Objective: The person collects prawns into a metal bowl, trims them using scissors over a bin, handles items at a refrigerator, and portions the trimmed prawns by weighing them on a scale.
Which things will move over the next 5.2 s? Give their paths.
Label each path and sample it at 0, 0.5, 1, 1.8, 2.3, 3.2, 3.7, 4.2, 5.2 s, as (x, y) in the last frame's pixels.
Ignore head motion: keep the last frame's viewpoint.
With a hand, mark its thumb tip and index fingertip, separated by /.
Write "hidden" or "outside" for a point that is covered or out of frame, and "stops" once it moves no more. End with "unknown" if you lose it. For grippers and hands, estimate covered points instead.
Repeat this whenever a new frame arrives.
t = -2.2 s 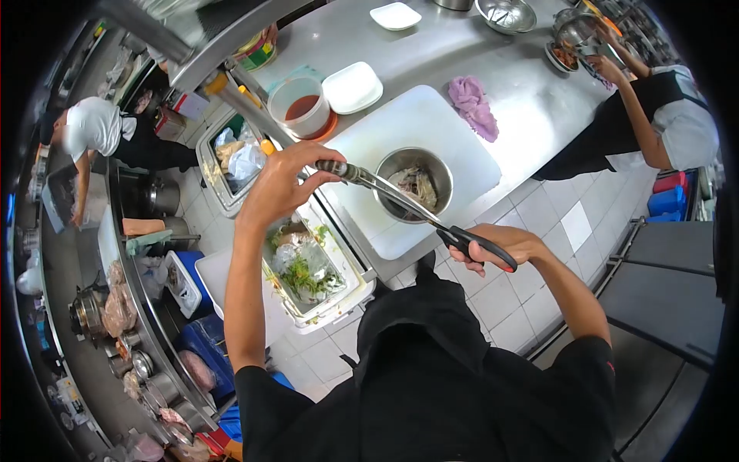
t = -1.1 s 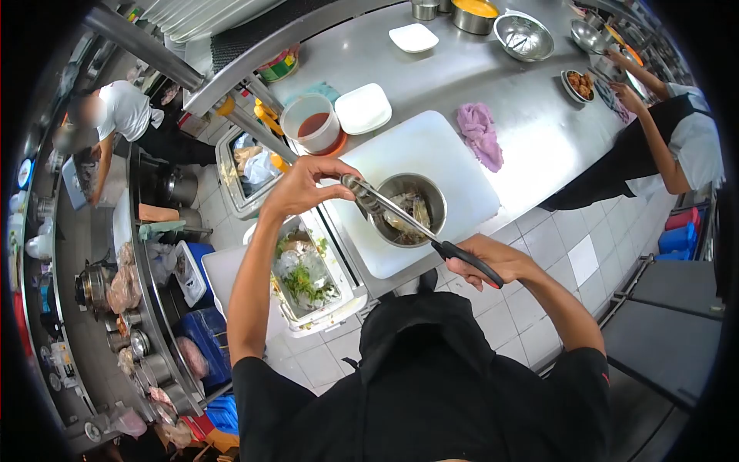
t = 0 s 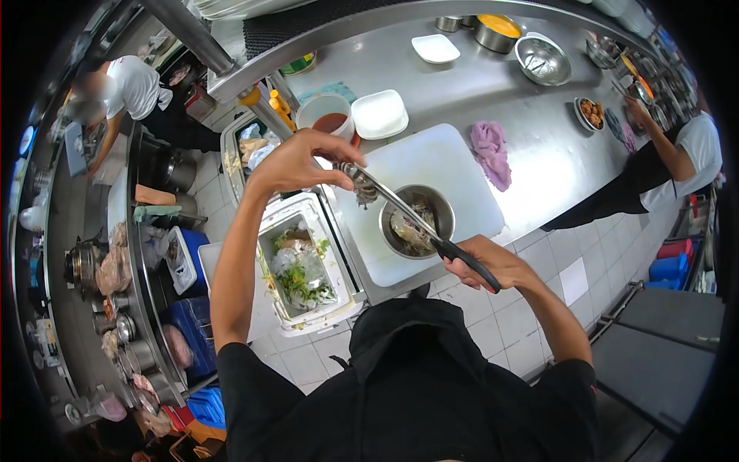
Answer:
black-handled kitchen scissors: (433, 234) (431, 234) (429, 236) (420, 249) (448, 254) (480, 246) (499, 241) (283, 234) (292, 236)
raw prawn: (359, 181) (354, 184) (350, 182) (349, 200) (389, 210) hidden hidden hidden hidden
raw prawn: hidden hidden hidden hidden hidden (406, 233) (342, 175) (210, 236) (250, 230)
left hand: (353, 182)/(363, 162) (345, 185)/(349, 165) (346, 190)/(352, 168) (344, 199)/(346, 179) (386, 204)/(386, 187) (398, 232)/(408, 221) (328, 190)/(325, 173) (204, 239)/(202, 225) (238, 235)/(235, 221)
right hand: (450, 263)/(461, 271) (437, 262)/(466, 276) (448, 268)/(462, 279) (429, 281)/(457, 287) (451, 277)/(478, 295) (472, 264)/(480, 264) (476, 268)/(494, 253) (297, 264)/(311, 212) (304, 258)/(324, 234)

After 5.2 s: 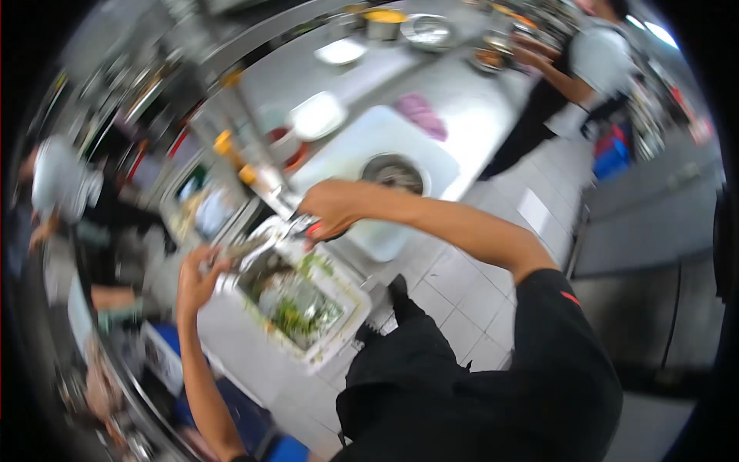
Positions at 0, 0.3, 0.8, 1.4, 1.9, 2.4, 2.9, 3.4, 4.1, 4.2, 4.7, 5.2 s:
black-handled kitchen scissors: (289, 230) (306, 231) (275, 225) (267, 237) (263, 247) (324, 282) (297, 301) (331, 282) (306, 296) (304, 299) (337, 319) (312, 292)
raw prawn: (237, 251) (255, 252) (230, 265) (225, 269) (230, 274) (245, 291) (247, 302) (281, 313) (282, 313) (279, 314) (309, 324) (238, 305)
left hand: (226, 260)/(217, 248) (246, 258)/(241, 248) (224, 272)/(219, 262) (221, 278)/(213, 266) (226, 281)/(220, 269) (241, 306)/(230, 298) (244, 316)/(233, 308) (275, 328)/(282, 322) (279, 325)/(285, 317) (281, 324)/(285, 315) (298, 321)/(304, 318) (234, 310)/(226, 300)
right hand: (311, 245)/(320, 217) (322, 237)/(335, 213) (298, 250)/(300, 207) (294, 264)/(289, 212) (290, 271)/(288, 222) (322, 290)/(327, 298) (305, 312)/(336, 317) (346, 299)/(344, 265) (329, 306)/(315, 269) (329, 297)/(311, 274) (350, 332)/(365, 318) (330, 306)/(348, 303)

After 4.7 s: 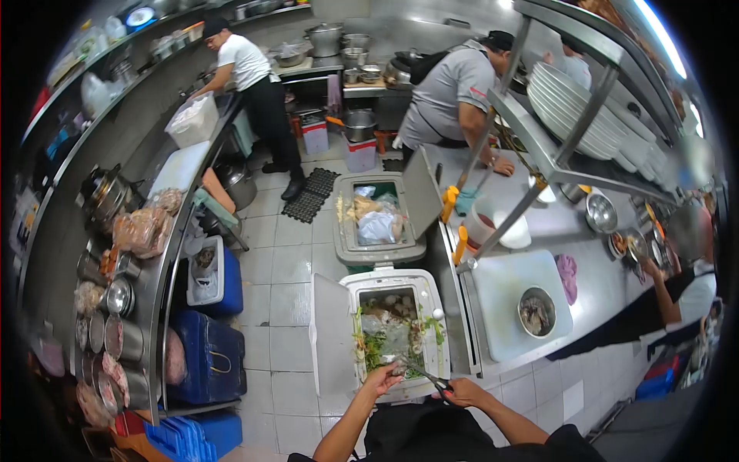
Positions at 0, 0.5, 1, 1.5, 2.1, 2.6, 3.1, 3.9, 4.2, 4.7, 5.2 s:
black-handled kitchen scissors: (430, 378) (465, 345) (485, 345) (492, 343) (480, 345) (467, 345) (462, 344) (471, 354) (468, 356) (464, 363) (467, 362)
raw prawn: (398, 366) (403, 314) (423, 311) (423, 311) (416, 318) (409, 314) (397, 310) (405, 317) stops
left hand: (394, 358)/(397, 359) (397, 315)/(396, 303) (415, 312)/(423, 299) (416, 313)/(425, 301) (411, 319)/(422, 304) (408, 320)/(421, 305) (392, 316)/(402, 302) (406, 326)/(417, 309) (413, 331)/(424, 315) (403, 328)/(413, 313) (406, 324)/(417, 311)
right hand: (435, 393)/(449, 390) (477, 362)/(479, 369) (505, 350)/(508, 365) (513, 347)/(518, 361) (501, 357)/(502, 363) (478, 364)/(498, 363) (472, 366)/(490, 362) (491, 372)/(497, 369) (483, 376)/(491, 374) (479, 384)/(484, 387) (474, 384)/(489, 385)

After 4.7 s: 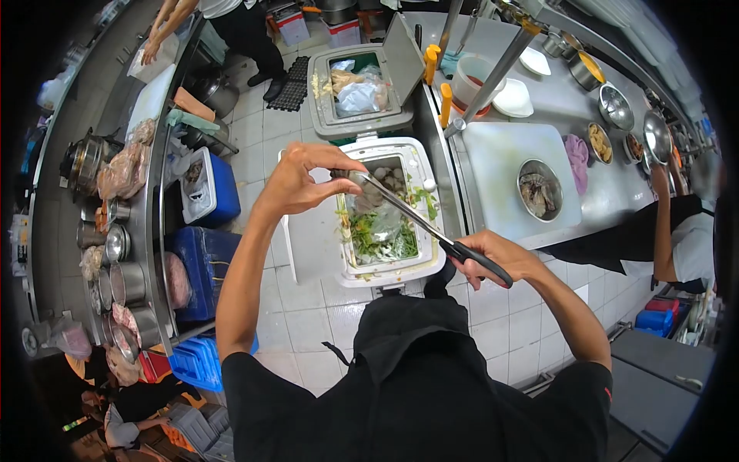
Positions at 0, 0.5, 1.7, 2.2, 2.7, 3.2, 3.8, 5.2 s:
black-handled kitchen scissors: (439, 236) (442, 235) (437, 245) (456, 232) (452, 232) (469, 228) (589, 264) (536, 166)
raw prawn: (353, 177) (357, 176) (389, 200) (398, 173) (382, 168) (385, 171) (544, 201) hidden
left hand: (354, 188)/(364, 167) (356, 182)/(366, 163) (388, 206)/(388, 189) (404, 184)/(400, 168) (392, 183)/(392, 166) (388, 188)/(385, 170) (551, 194)/(541, 186) (482, 98)/(480, 75)
right hand: (456, 265)/(468, 270) (451, 265)/(473, 268) (450, 266)/(454, 279) (466, 247)/(475, 267) (458, 255)/(475, 268) (486, 249)/(496, 261) (588, 276)/(576, 287) (543, 199)/(554, 165)

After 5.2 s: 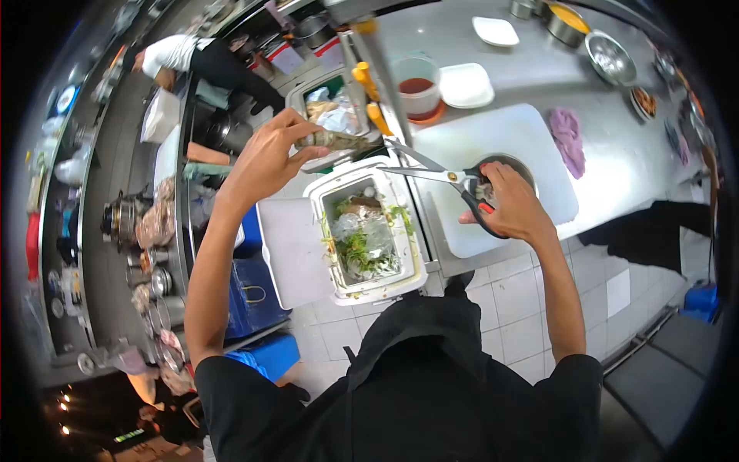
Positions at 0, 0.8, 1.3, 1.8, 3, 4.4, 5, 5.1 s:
black-handled kitchen scissors: (454, 177) (332, 194) (386, 195) (353, 182) (354, 189) (396, 266) (358, 297) (369, 274)
raw prawn: (333, 140) (273, 194) (284, 183) (287, 179) (301, 195) (365, 244) (366, 304) (367, 283)
left hand: (322, 146)/(320, 119) (262, 193)/(263, 181) (275, 185)/(282, 175) (274, 181)/(280, 172) (294, 198)/(295, 184) (360, 242)/(363, 246) (336, 424)/(327, 426) outside
right hand: (465, 215)/(485, 166) (343, 225)/(372, 189) (406, 214)/(418, 182) (374, 212)/(397, 170) (366, 224)/(394, 189) (399, 283)/(419, 281) (350, 296)/(350, 299) (369, 274)/(368, 276)

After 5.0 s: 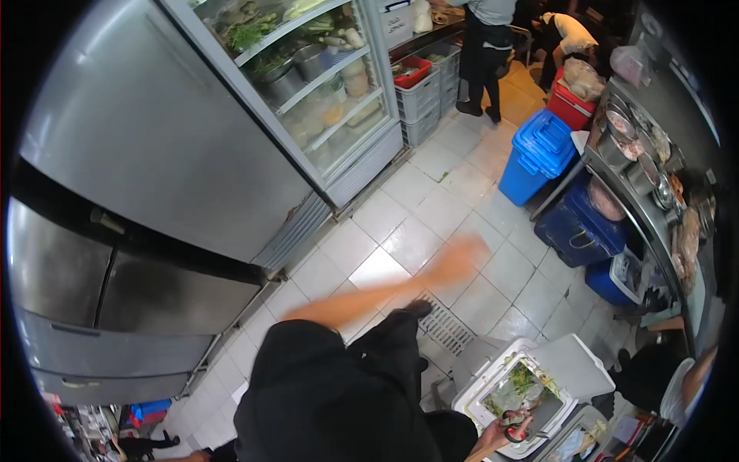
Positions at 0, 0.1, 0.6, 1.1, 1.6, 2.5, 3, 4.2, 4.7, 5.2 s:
black-handled kitchen scissors: (523, 422) (519, 429) (510, 449) outside outside hidden hidden (456, 458) (442, 458) (437, 441)
raw prawn: (514, 417) (516, 418) (498, 439) (517, 452) outside hidden hidden (449, 451) (430, 450) hidden
grey refrigerator door: (156, 144) (156, 144) (195, 136) (334, 336) (160, 246) (168, 241) stops
clear plastic bag of pale meat: hidden hidden hidden hidden (236, 214) (232, 202) (236, 206) (194, 232) (172, 252) (187, 230)
left hand: (473, 261)/(480, 248) (340, 120)/(339, 112) (191, 60)/(178, 61) (494, 371)/(507, 361) (294, 289)/(296, 274) (251, 219)/(244, 209) (234, 198)/(229, 194) (164, 213)/(175, 207) (140, 234)/(146, 228) (165, 216)/(174, 211)
right hand: (530, 422)/(528, 409) (519, 433)/(518, 423) (513, 440)/(512, 434) (523, 461)/(526, 458) outside/(512, 459) (369, 283)/(377, 283) (301, 184)/(300, 188) (459, 441)/(463, 442) (441, 440)/(441, 440) (434, 424)/(434, 425)

